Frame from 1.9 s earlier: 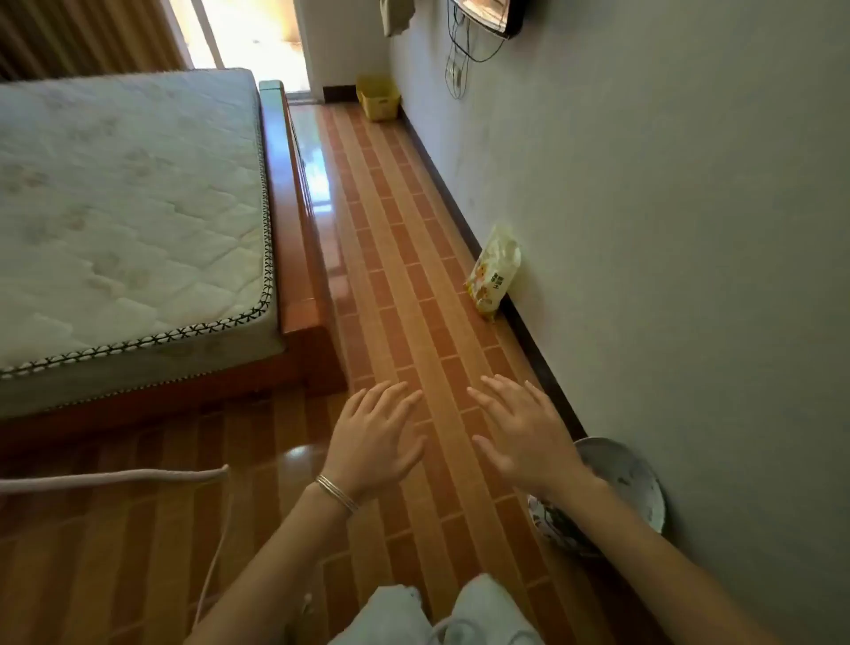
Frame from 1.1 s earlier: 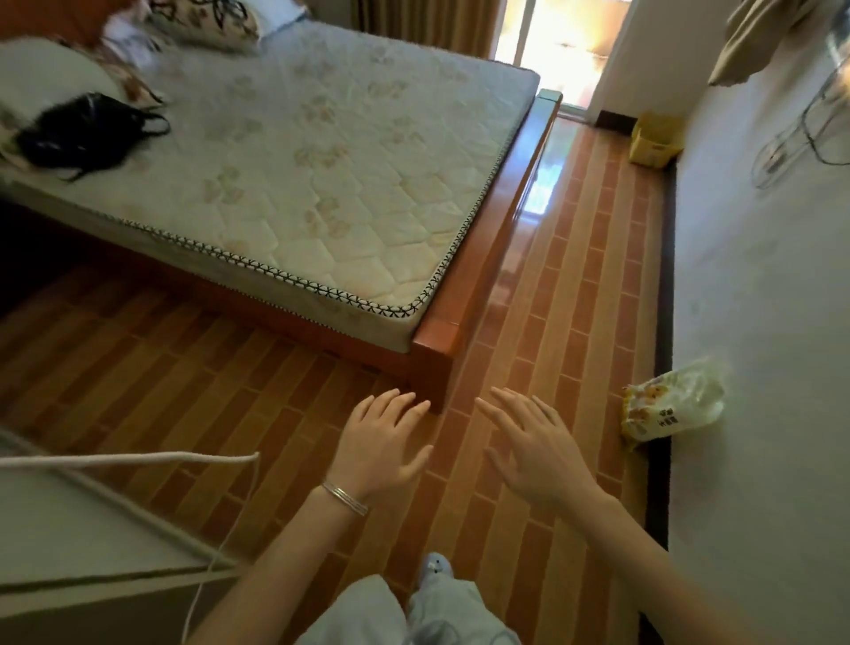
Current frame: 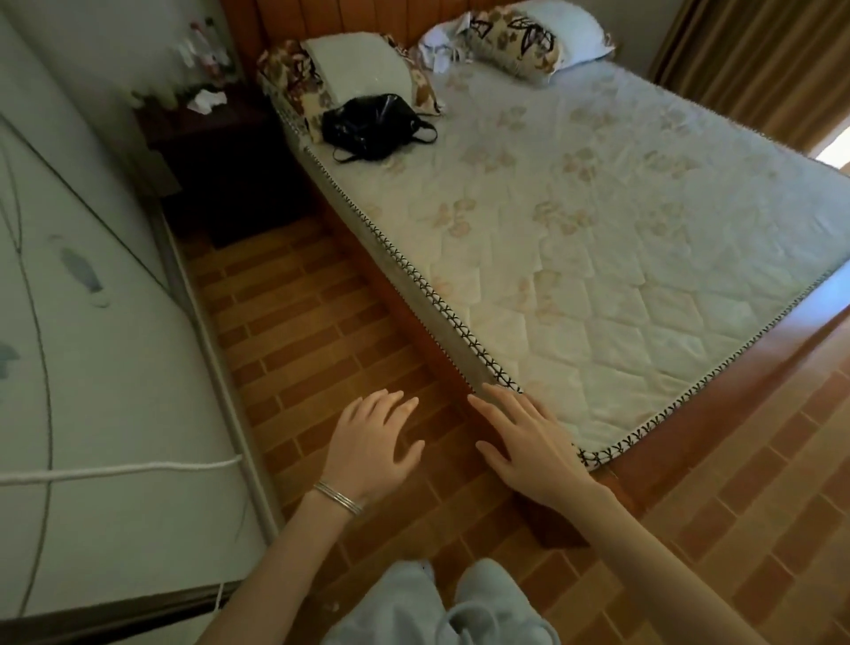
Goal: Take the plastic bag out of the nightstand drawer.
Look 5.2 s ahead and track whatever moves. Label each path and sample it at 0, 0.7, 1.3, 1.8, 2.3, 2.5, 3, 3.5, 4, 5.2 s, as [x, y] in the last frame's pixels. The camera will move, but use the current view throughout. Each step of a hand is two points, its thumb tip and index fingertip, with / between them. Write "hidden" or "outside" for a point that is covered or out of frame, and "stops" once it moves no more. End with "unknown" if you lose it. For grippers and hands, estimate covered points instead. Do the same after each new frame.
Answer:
left hand: [422, 437]/[414, 398] [390, 280]/[373, 267] [342, 227]/[328, 221] [267, 178]/[256, 172] [232, 152]/[224, 151] [218, 121]/[209, 121] [201, 96]/[195, 98] [160, 79]/[158, 82] [184, 125]/[184, 127] [238, 221]/[234, 218]
right hand: [477, 441]/[470, 394] [425, 270]/[410, 247] [373, 220]/[359, 202] [298, 171]/[283, 153] [266, 150]/[250, 135] [251, 120]/[235, 106] [232, 100]/[217, 88] [190, 81]/[179, 70] [202, 122]/[193, 116] [251, 214]/[243, 206]

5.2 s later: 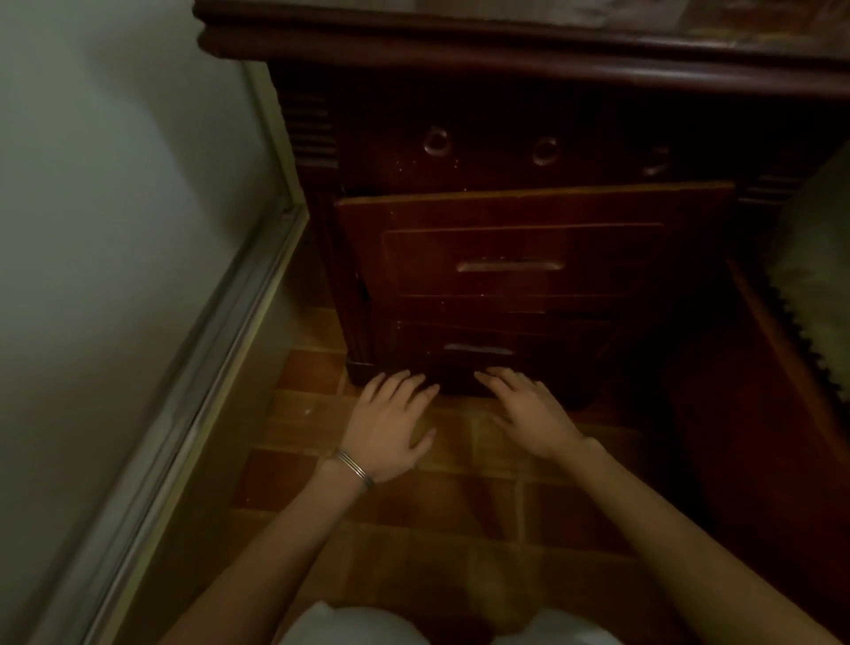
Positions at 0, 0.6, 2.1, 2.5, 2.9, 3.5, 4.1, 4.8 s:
clear plastic bag: hidden hidden [488, 395] [488, 395] [475, 393] [511, 365] [501, 544] [514, 575]
dark wooden nightstand drawer: [481, 350] [480, 348] [484, 458] stops
left hand: [432, 434]/[429, 395] [428, 435]/[427, 395] [441, 426]/[434, 388] [442, 408]/[431, 374] [441, 406]/[433, 374] [423, 405]/[416, 346] [438, 534]/[446, 477] [497, 503]/[503, 458]
right hand: [485, 407]/[475, 365] [494, 369]/[495, 349] [503, 503]/[481, 470] [475, 390]/[478, 341] [486, 395]/[470, 361] [536, 361]/[525, 335] [523, 535]/[509, 512] [523, 557]/[511, 536]

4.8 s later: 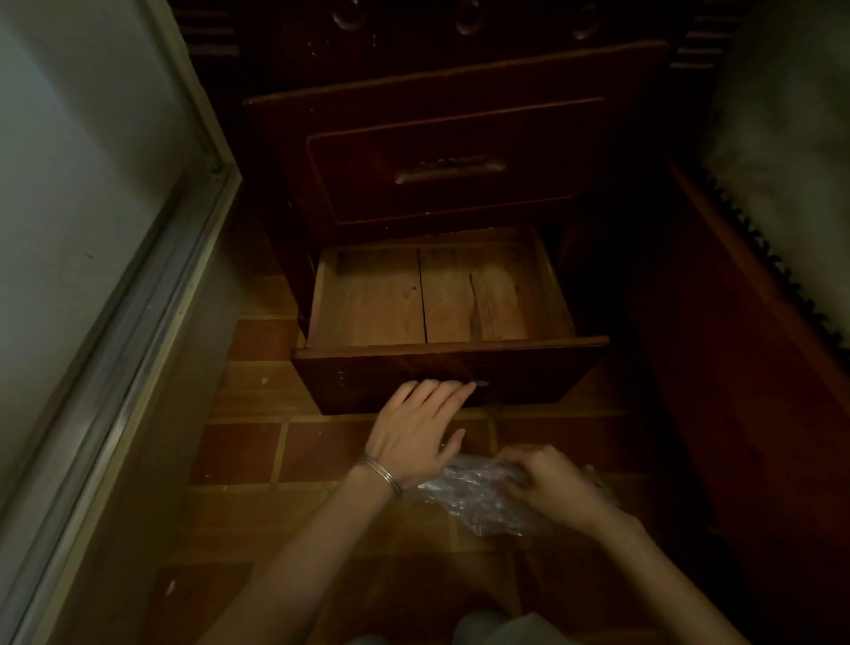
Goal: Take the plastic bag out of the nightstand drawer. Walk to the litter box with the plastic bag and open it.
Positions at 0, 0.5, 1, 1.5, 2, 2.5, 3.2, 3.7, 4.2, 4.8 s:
clear plastic bag: [489, 495] [488, 449] [512, 402] hidden hidden hidden hidden hidden hidden hidden
dark wooden nightstand drawer: [446, 380] [436, 297] [438, 273] hidden hidden hidden hidden hidden hidden hidden
left hand: [465, 428]/[467, 383] [458, 331]/[452, 290] [436, 334]/[442, 284] unknown
right hand: [496, 478]/[483, 461] [508, 445]/[497, 424] [534, 399]/[528, 380] unknown

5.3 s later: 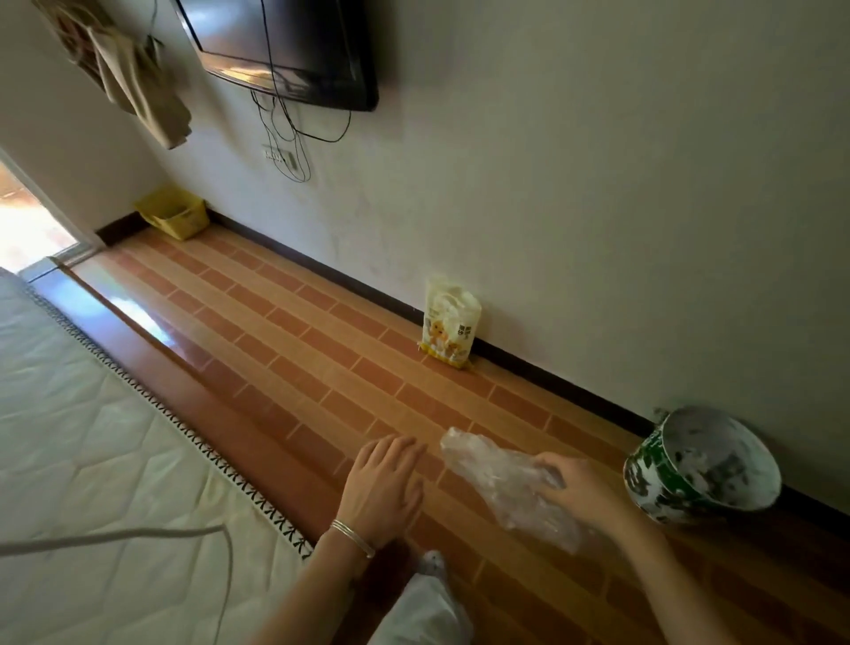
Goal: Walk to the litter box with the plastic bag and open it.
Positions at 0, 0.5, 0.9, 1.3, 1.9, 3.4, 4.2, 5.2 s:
clear plastic bag: [510, 489] [446, 343] [438, 282] [409, 265] [335, 234] [170, 167] [96, 149] [62, 133]
left hand: [419, 488]/[426, 455] [372, 346]/[369, 328] [381, 282]/[372, 278] [368, 263]/[356, 260] [291, 238]/[281, 235] [130, 165]/[122, 167] [59, 150]/[56, 147] [33, 137]/[26, 128]
right hand: [529, 483]/[523, 461] [454, 334]/[454, 326] [444, 273]/[439, 268] [412, 255]/[404, 254] [337, 224]/[332, 226] [169, 161]/[168, 163] [97, 143]/[98, 145] [61, 128]/[60, 129]

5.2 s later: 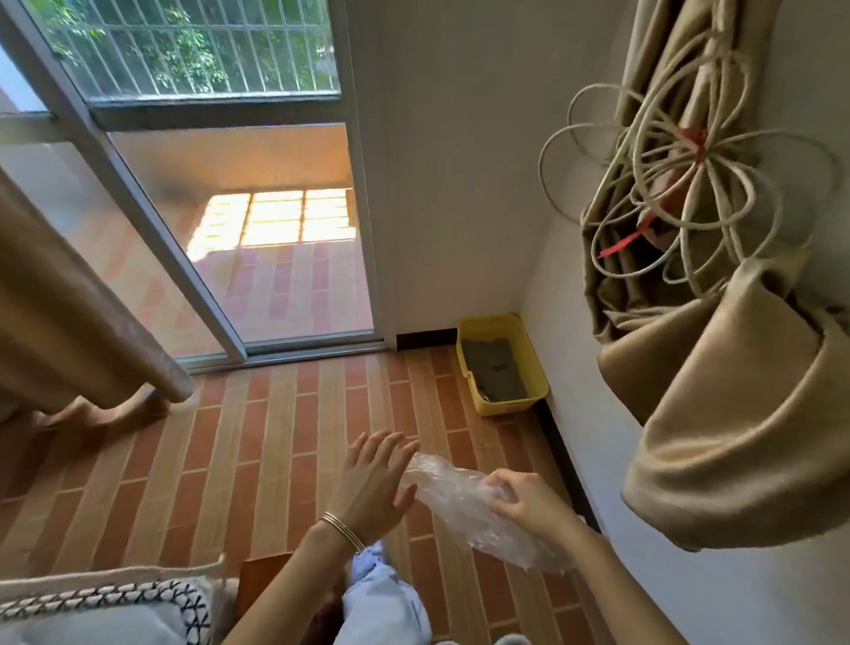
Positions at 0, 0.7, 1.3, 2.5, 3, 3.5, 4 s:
clear plastic bag: [478, 513] [394, 377] [415, 288] [428, 295] [439, 355] [441, 394] [435, 395]
left hand: [414, 500]/[417, 452] [345, 369]/[353, 333] [381, 269]/[388, 245] [426, 254]/[442, 257] [431, 339]/[447, 337] [434, 384]/[447, 381] [429, 389]/[441, 385]
right hand: [485, 499]/[478, 484] [397, 360]/[397, 355] [418, 272]/[418, 269] [435, 280]/[447, 285] [445, 345]/[451, 348] [444, 389]/[448, 388] [441, 396]/[450, 391]

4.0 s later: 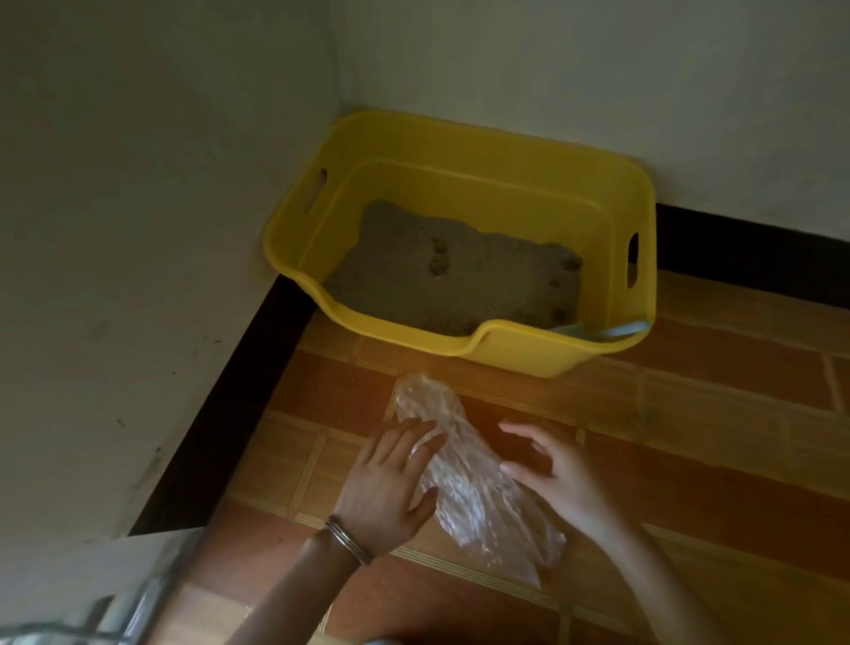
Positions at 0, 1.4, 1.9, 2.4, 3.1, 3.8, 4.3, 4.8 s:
clear plastic bag: [473, 481] [451, 466] [471, 420] [450, 431] [459, 454] [446, 427] [449, 429] [441, 446]
left hand: [439, 491]/[442, 439] [445, 534]/[446, 486] [425, 422]/[425, 435] [420, 415]/[407, 365] [414, 537]/[456, 472] [390, 491]/[443, 450] [394, 481]/[411, 474] [382, 483]/[408, 479]
right hand: [495, 468]/[493, 425] [486, 516]/[490, 445] [502, 451]/[519, 396] [500, 451]/[494, 436] [524, 470]/[508, 463] [493, 491]/[471, 467] [520, 481]/[511, 476] [501, 516]/[464, 476]

